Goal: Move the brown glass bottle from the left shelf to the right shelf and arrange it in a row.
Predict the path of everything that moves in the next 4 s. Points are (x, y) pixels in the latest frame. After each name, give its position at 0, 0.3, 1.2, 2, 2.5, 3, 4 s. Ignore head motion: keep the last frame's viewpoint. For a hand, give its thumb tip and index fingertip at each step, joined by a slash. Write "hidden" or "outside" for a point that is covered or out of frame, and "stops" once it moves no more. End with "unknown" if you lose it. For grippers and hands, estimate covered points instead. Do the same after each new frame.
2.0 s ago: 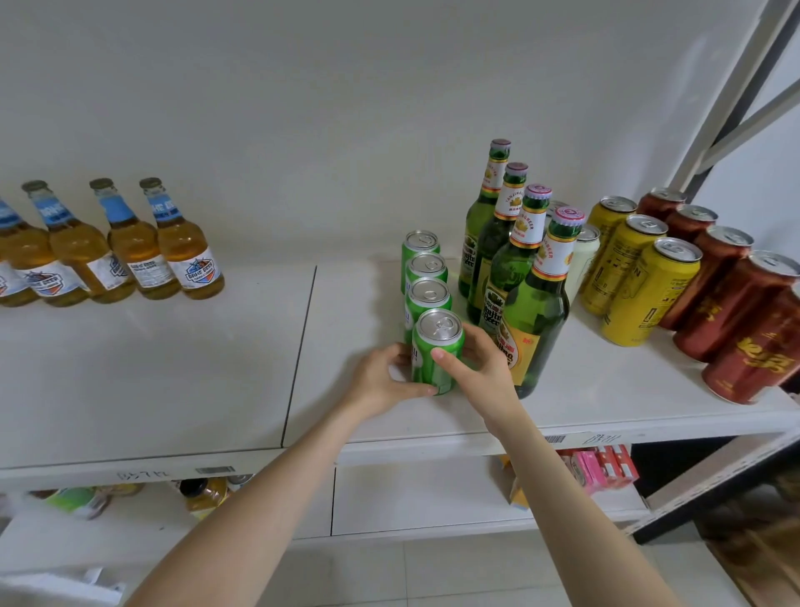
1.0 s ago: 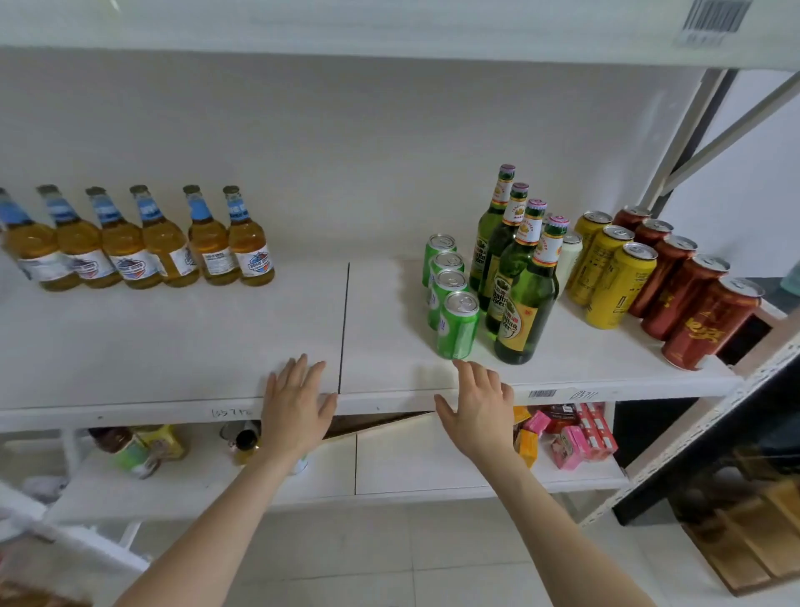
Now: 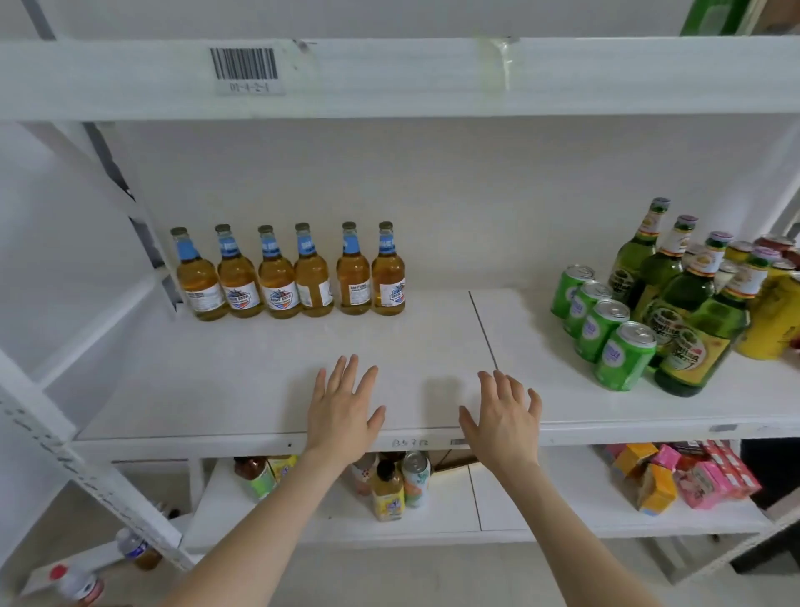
amber beer bottle with blue neck label: (389, 277) (389, 277) (389, 277) (398, 288) (398, 324) (436, 377) (602, 376)
amber beer bottle with blue neck label: (354, 277) (354, 277) (354, 277) (357, 292) (341, 328) (340, 387) (528, 379)
left hand: (383, 400)/(373, 360) (366, 369)/(356, 335) (362, 301)/(343, 279) (369, 302)/(352, 288) (353, 334)/(346, 324) (355, 396)/(351, 386) (543, 386)/(524, 374)
right hand: (464, 405)/(483, 376) (435, 383)/(454, 359) (392, 294)/(410, 274) (390, 291)/(400, 273) (393, 308)/(405, 306) (436, 356)/(446, 357) (597, 356)/(598, 349)

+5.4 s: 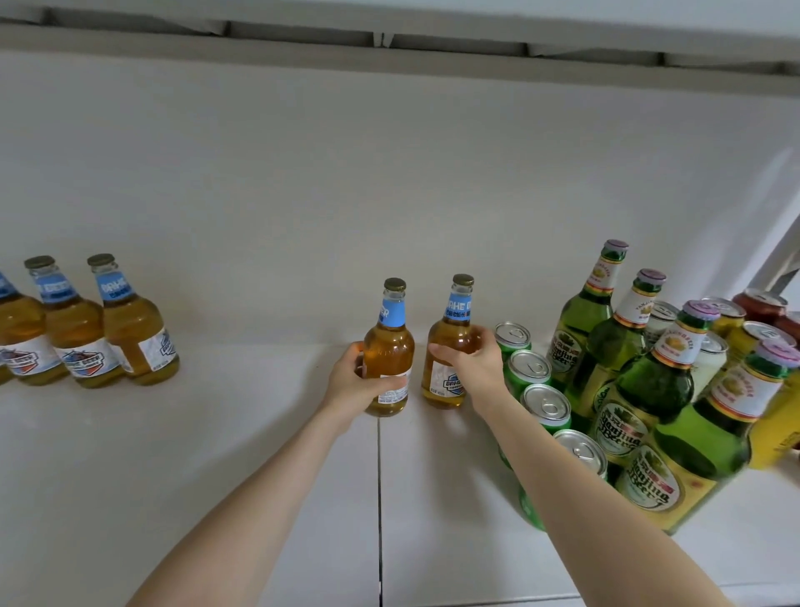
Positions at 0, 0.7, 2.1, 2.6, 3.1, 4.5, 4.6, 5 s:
amber beer bottle with blue neck label: (389, 357) (399, 346) (408, 339) stops
left hand: (407, 380)/(383, 348) (416, 368)/(390, 338) (404, 388)/(388, 354) (329, 429)/(315, 395) (231, 530)/(225, 474) outside outside (69, 383)/(60, 340)
right hand: (430, 344)/(462, 326) (433, 351)/(463, 324) (444, 367)/(465, 356) (421, 422)/(453, 395) (382, 524)/(420, 472) (27, 476)/(102, 427) (58, 442)/(124, 396) (117, 363)/(175, 333)

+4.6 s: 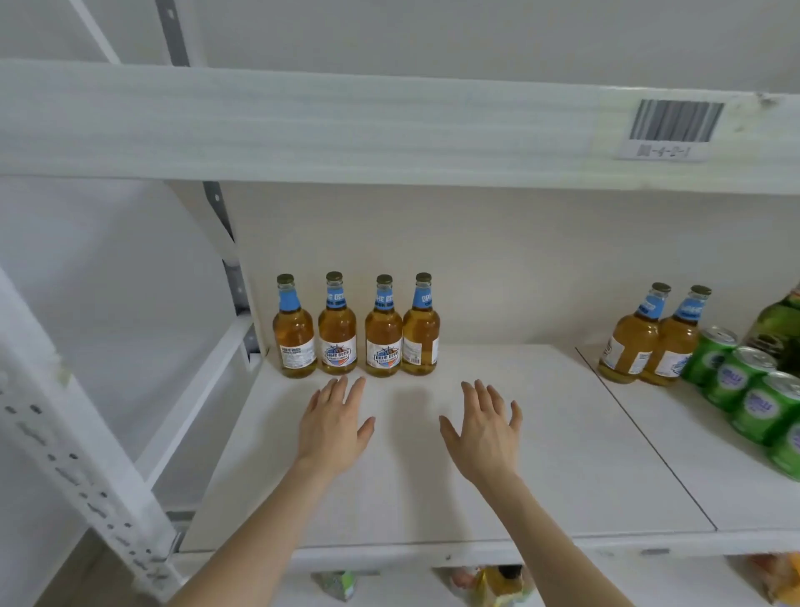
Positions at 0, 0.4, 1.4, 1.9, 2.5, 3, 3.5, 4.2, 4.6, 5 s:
amber beer bottle with blue neck label: (420, 332) (420, 332) (427, 363) (444, 428) (532, 507) (735, 563) outside (752, 389) (719, 376) (711, 372)
amber beer bottle with blue neck label: (384, 334) (384, 334) (382, 367) (346, 434) (382, 503) (560, 555) (670, 463) (677, 389) (654, 373) (655, 367)
left hand: (373, 411)/(357, 371) (385, 373)/(358, 340) (399, 397)/(380, 364) (366, 471)/(357, 442) (406, 541)/(391, 503) (588, 600)/(549, 548) (688, 510)/(652, 469) (704, 428)/(647, 393) (670, 408)/(630, 372) (673, 400)/(632, 367)
right hand: (444, 411)/(468, 380) (423, 358)/(447, 335) (414, 379)/(420, 356) (429, 431)/(437, 420) (513, 504)/(517, 489) (708, 557)/(698, 534) (778, 479)/(780, 465) (720, 403)/(725, 379) (689, 391)/(699, 368) (685, 387)/(693, 365)

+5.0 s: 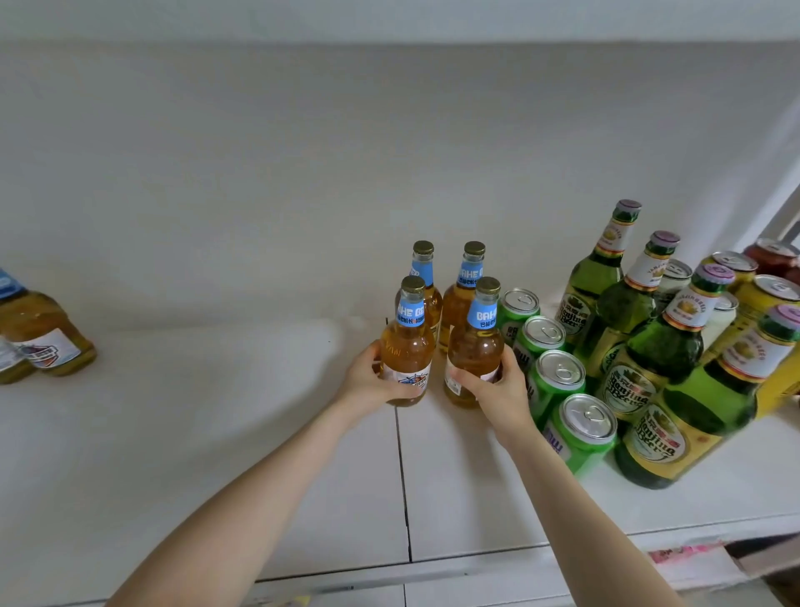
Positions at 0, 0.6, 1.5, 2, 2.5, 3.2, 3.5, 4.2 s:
amber beer bottle with blue neck label: (406, 350) (411, 347) (423, 345) stops
left hand: (427, 389)/(405, 346) (413, 389)/(394, 356) (426, 383)/(404, 352) (381, 390)/(372, 365) (329, 467)/(321, 415) (108, 583)/(115, 506) (2, 568)/(16, 493) outside
right hand: (449, 371)/(476, 339) (454, 382)/(483, 352) (456, 377)/(484, 348) (459, 401)/(491, 377) (434, 488)/(468, 438) (245, 575)/(294, 510) (135, 560)/(192, 497) (39, 430)/(95, 385)

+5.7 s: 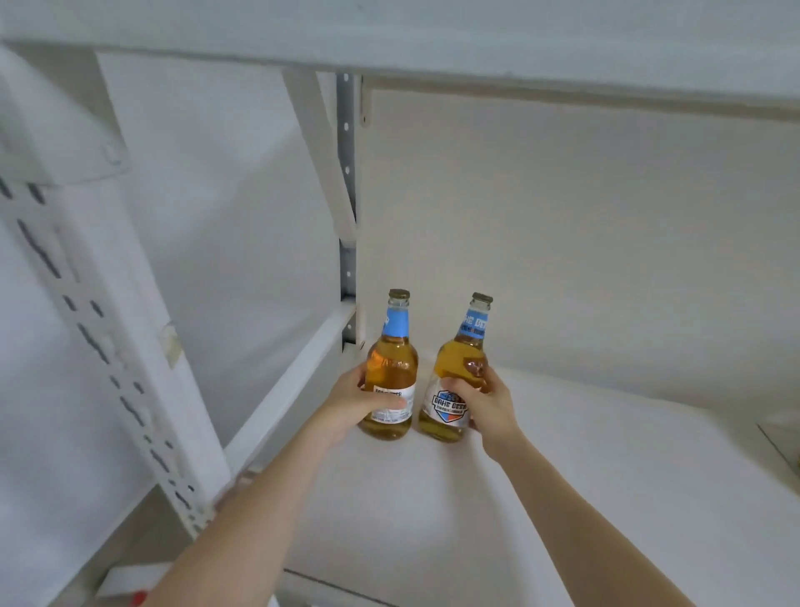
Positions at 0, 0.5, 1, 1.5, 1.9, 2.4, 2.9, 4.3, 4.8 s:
amber beer bottle with blue neck label: (456, 378) (471, 460) outside outside outside outside outside outside outside
amber beer bottle with blue neck label: (390, 375) (371, 456) outside outside outside outside outside outside outside
left hand: (411, 405)/(399, 371) (397, 491)/(382, 449) outside/(403, 605) outside outside outside outside outside outside
right hand: (443, 383)/(456, 363) (457, 457)/(469, 439) outside/(539, 602) outside outside outside outside outside outside

